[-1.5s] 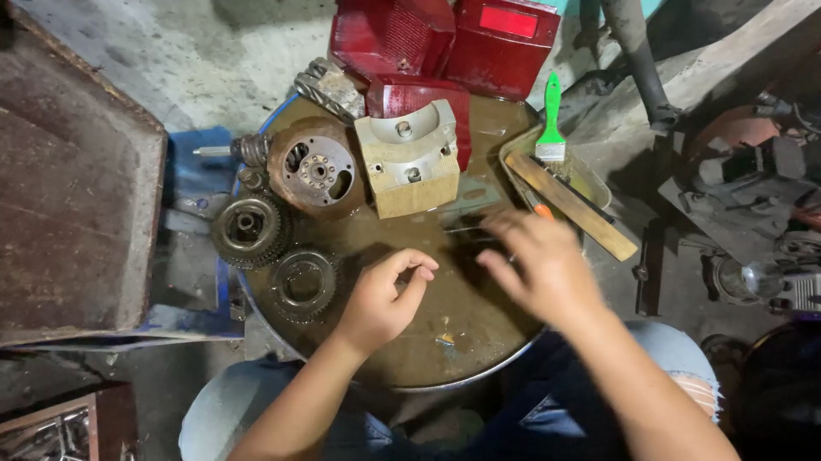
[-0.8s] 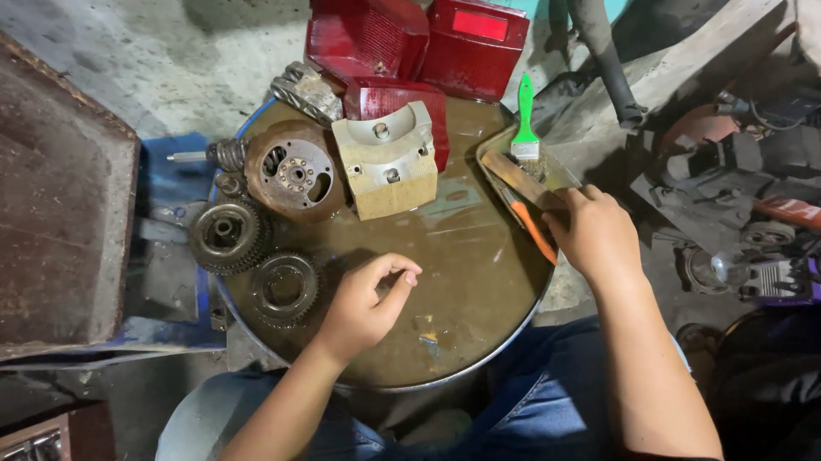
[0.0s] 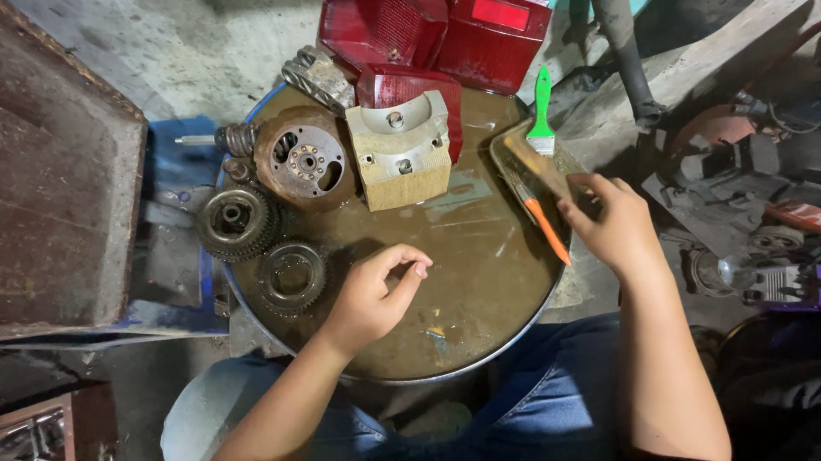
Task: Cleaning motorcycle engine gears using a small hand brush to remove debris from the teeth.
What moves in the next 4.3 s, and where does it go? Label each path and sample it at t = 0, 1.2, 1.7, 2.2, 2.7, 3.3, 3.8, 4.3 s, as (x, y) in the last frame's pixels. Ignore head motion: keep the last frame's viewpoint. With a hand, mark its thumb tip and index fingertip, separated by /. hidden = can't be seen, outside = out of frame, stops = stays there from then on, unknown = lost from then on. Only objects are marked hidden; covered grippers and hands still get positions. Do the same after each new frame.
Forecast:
toothed steel ring gear: (232, 219) (232, 219) (232, 219) (226, 215) (228, 215) (276, 213) (432, 257) (441, 265)
wooden wire brush: (558, 183) (565, 167) (560, 164) (561, 164) (558, 164) (559, 165) (574, 172) (574, 172)
left hand: (421, 266)/(428, 265) (425, 272)/(432, 275) (266, 217)/(262, 205) (274, 228)/(210, 191) (273, 227)/(208, 184) (315, 237)/(264, 172) (430, 288)/(440, 226) (439, 292)/(449, 242)
right hand: (564, 207)/(572, 180) (570, 188)/(582, 166) (567, 190)/(577, 166) (570, 188)/(581, 164) (570, 188)/(584, 160) (563, 189)/(575, 165) (479, 254)/(475, 235) (461, 268)/(458, 259)

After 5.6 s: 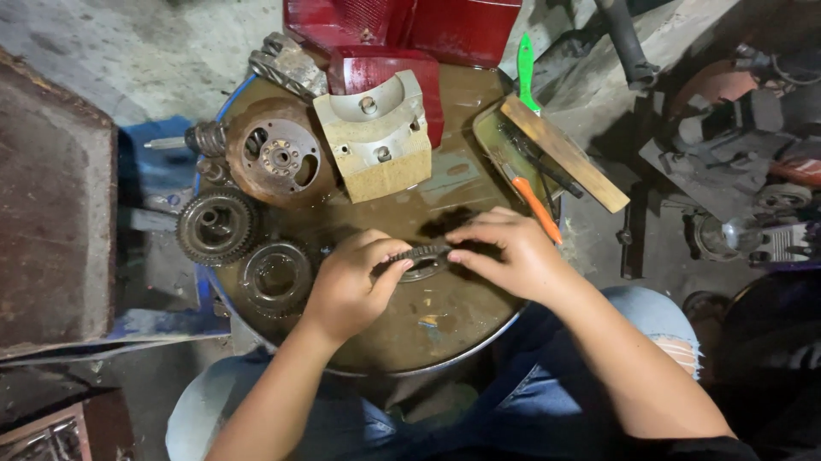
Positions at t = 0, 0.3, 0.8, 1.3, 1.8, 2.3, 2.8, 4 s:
toothed steel ring gear: (417, 260) (402, 247) (385, 238) (384, 240) (391, 239) stops
orange-handled paintbrush: (526, 193) (526, 193) (533, 183) (533, 186) (537, 162) (542, 165) (556, 167) (568, 145)
left hand: (407, 259)/(407, 246) (396, 248)/(391, 235) (380, 240)/(373, 231) (381, 243)/(376, 232) (384, 242)/(376, 232) (386, 245)/(381, 235) stops
right hand: (451, 255)/(447, 241) (517, 200)/(530, 183) (549, 218)/(560, 193) (551, 221)/(562, 198) (547, 171)/(551, 157) (537, 165)/(535, 158) (567, 155)/(560, 163) (594, 133)/(578, 137)

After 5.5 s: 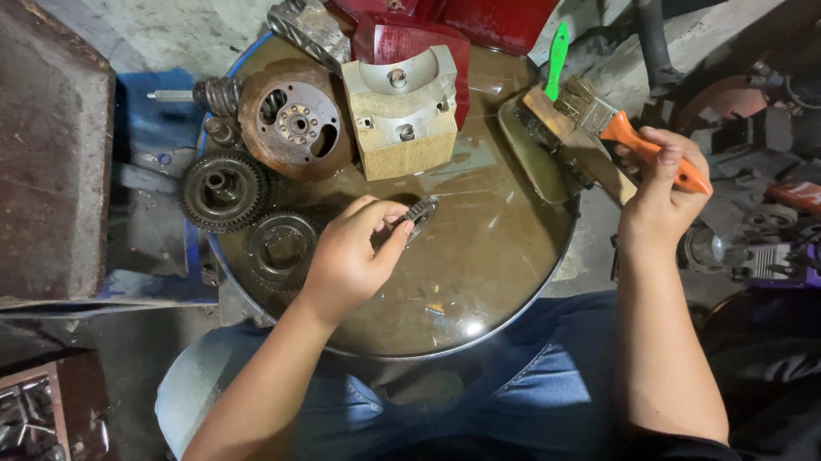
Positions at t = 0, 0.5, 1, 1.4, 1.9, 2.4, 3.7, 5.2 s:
orange-handled paintbrush: (629, 138) (627, 131) (627, 122) (628, 118) (627, 120) (626, 120) (584, 155) (488, 215)
right hand: (674, 147)/(646, 136) (664, 152)/(646, 134) (654, 148)/(646, 125) (653, 145)/(649, 120) (650, 146)/(647, 123) (651, 148)/(644, 124) (594, 155)/(587, 152) (503, 220)/(500, 211)

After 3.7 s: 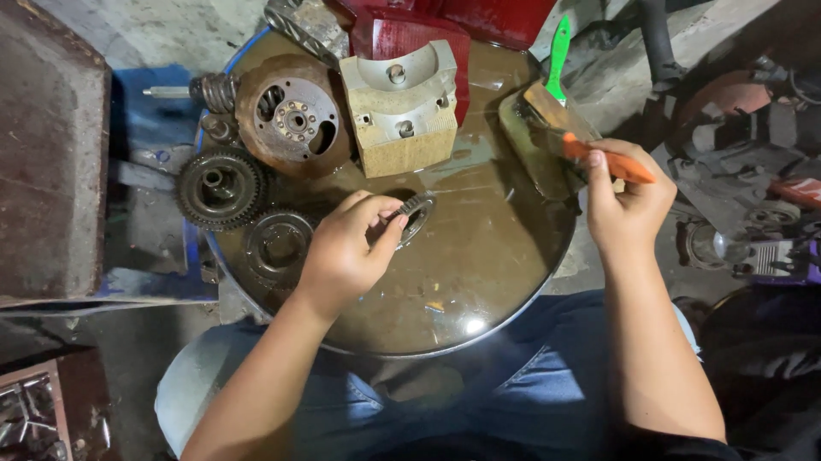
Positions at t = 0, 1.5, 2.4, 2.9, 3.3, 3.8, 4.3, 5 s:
orange-handled paintbrush: (586, 151) (489, 211) (475, 224) (475, 225) (488, 208) (468, 239) (461, 245) (490, 224)
right hand: (596, 151)/(589, 148) (504, 217)/(500, 208) (490, 223)/(480, 221) (491, 216)/(480, 219) (517, 202)/(502, 202) (491, 220)/(480, 229) (475, 236)/(466, 237) (504, 222)/(497, 219)

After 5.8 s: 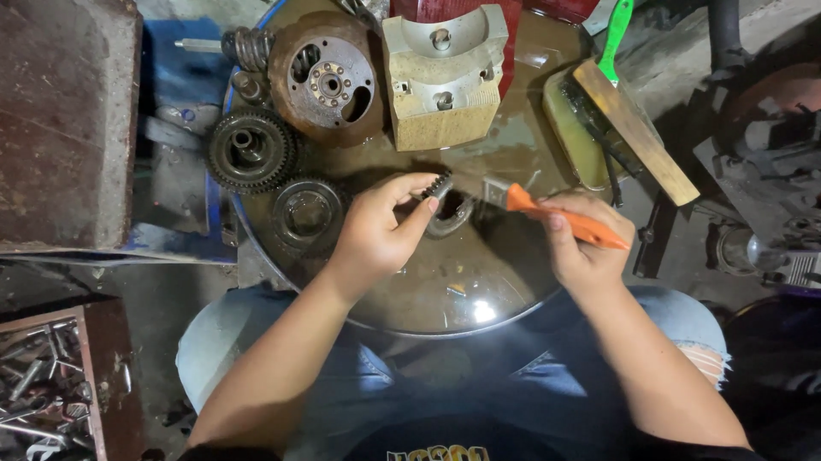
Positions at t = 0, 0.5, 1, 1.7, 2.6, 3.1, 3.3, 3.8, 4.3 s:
toothed steel ring gear: (445, 205) (446, 204) (455, 200) (442, 178) (445, 181) (460, 207) (461, 206) (461, 193) (458, 201)
orange-handled paintbrush: (529, 204) (525, 210) (539, 195) (533, 202) (540, 197) (542, 209) (522, 222) (555, 192) (516, 222)
left hand: (437, 203)/(436, 180) (438, 200)/(438, 178) (438, 201)/(438, 178) (414, 182)/(412, 157) (418, 186)/(415, 162) (443, 206)/(443, 185) (445, 204)/(441, 185) (437, 198)/(438, 175) (441, 200)/(438, 175)
right hand: (551, 211)/(544, 206) (546, 215)/(537, 213) (562, 197)/(549, 195) (559, 200)/(548, 200) (568, 195)/(558, 196) (572, 212)/(561, 211) (547, 228)/(537, 226) (587, 194)/(573, 195) (538, 227)/(528, 225)

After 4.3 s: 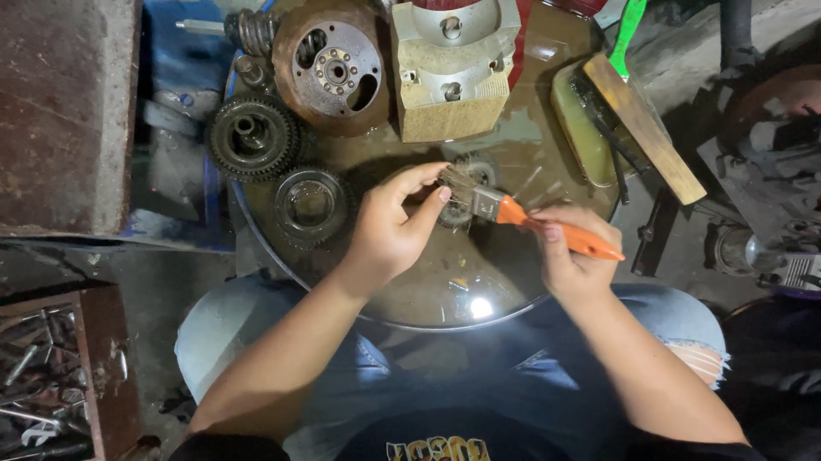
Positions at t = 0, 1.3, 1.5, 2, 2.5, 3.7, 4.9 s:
toothed steel ring gear: (464, 193) (455, 181) (456, 182) (454, 180) (452, 182) (438, 186) (444, 188)
orange-handled paintbrush: (522, 216) (552, 195) (549, 198) (523, 219) (534, 208) (648, 146) (741, 127)
left hand: (447, 192)/(445, 166) (433, 184)/(431, 157) (435, 185)/(433, 160) (434, 183)/(432, 159) (435, 184)/(433, 160) (428, 189)/(432, 167) (443, 200)/(448, 169)
right hand: (544, 222)/(534, 219) (576, 200)/(565, 197) (575, 204)/(562, 204) (539, 223)/(534, 220) (555, 205)/(546, 207) (674, 141)/(662, 149) (774, 163)/(771, 147)

